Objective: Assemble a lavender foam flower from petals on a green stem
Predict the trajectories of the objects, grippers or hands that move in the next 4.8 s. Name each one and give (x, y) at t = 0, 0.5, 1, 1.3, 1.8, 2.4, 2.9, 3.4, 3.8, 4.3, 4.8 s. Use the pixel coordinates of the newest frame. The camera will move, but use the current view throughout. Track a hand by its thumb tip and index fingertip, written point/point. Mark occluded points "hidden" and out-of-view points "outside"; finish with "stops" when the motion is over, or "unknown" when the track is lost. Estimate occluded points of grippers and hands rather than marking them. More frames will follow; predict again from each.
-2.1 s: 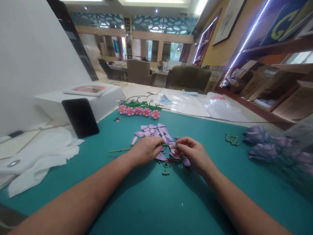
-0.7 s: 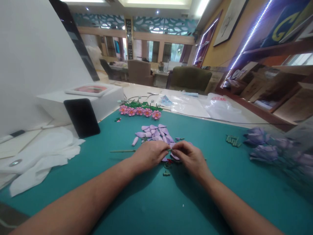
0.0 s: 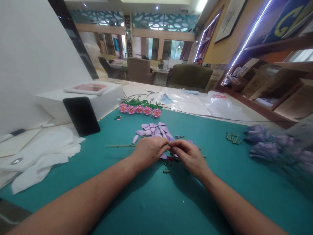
right hand: (172, 147)/(169, 147) (183, 141)/(179, 141) (175, 162)/(173, 164) (173, 162)/(172, 165) (173, 160)/(172, 162) (174, 149)/(176, 150) (171, 146)/(173, 150) (170, 146)/(170, 152) (193, 139)/(188, 139) (201, 147)/(192, 150) (195, 153)/(191, 147)

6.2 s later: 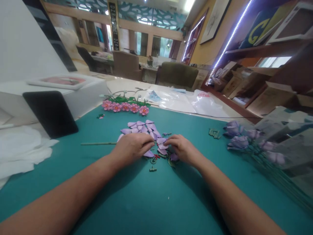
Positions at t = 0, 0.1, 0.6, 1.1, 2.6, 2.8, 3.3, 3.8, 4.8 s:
long green flower stem: (104, 144) (103, 144) (104, 144) (105, 144) (108, 147) (107, 148) (108, 150) (105, 148) (102, 147)
right hand: (173, 145)/(163, 146) (172, 145)/(164, 145) (168, 150)/(167, 153) (170, 152)/(169, 156) (159, 146)/(160, 142) (158, 147)/(159, 143) (157, 147)/(159, 146) (157, 146)/(153, 143) (159, 148)/(151, 142)

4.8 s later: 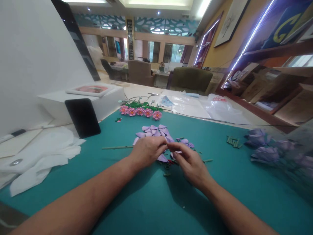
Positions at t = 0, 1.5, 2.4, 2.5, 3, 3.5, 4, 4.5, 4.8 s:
right hand: (174, 152)/(166, 146) (196, 147)/(192, 150) (187, 150)/(180, 151) (185, 150)/(177, 149) (173, 162)/(161, 158) (165, 167)/(157, 168) (165, 164)/(159, 165) (169, 163)/(166, 166) (176, 150)/(172, 149)

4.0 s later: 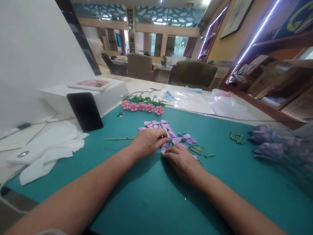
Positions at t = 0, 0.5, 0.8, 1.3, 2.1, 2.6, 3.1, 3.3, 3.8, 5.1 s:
left hand: (167, 139)/(166, 141) (167, 141)/(166, 144) (168, 142)/(166, 144) (170, 143)/(166, 145) (170, 146)/(165, 146) (171, 148)/(166, 148) (170, 147)/(169, 145) (167, 145)/(163, 145) (167, 145)/(161, 146) (165, 142)/(168, 138)
right hand: (167, 158)/(161, 159) (171, 157)/(168, 160) (178, 144)/(174, 144) (177, 143)/(175, 143) (178, 145)/(174, 147) (178, 146)/(175, 150) (180, 145)/(176, 147) (181, 144)/(178, 146) (181, 145)/(180, 148) (181, 143)/(178, 144)

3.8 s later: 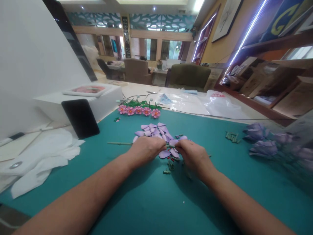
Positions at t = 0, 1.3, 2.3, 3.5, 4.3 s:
long green flower stem: (124, 144) (121, 149) (119, 148) (121, 148) (122, 148)
left hand: (164, 148)/(159, 150) (161, 145)/(165, 141) (159, 144)/(162, 146) (159, 146)/(161, 150) (165, 148)/(162, 151)
right hand: (178, 148)/(177, 150) (178, 146)/(175, 147) (198, 137)/(191, 137) (193, 145)/(194, 149) (197, 148)/(195, 151)

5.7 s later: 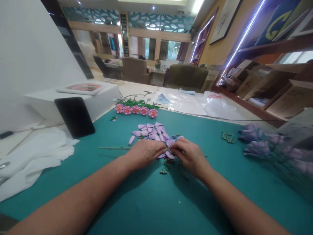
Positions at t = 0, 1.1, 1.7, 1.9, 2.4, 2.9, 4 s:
long green flower stem: (119, 148) (118, 150) (119, 151) (119, 150) (119, 150) (114, 150) (108, 148)
left hand: (165, 151)/(162, 154) (165, 152)/(160, 156) (164, 152)/(162, 153) (165, 152)/(163, 153) (164, 151)/(162, 153) (159, 145)/(158, 148) (154, 137)/(154, 139)
right hand: (172, 148)/(170, 152) (171, 150)/(169, 154) (171, 149)/(168, 150) (171, 149)/(169, 152) (176, 144)/(176, 150) (190, 139)/(184, 138) (168, 153)/(162, 146)

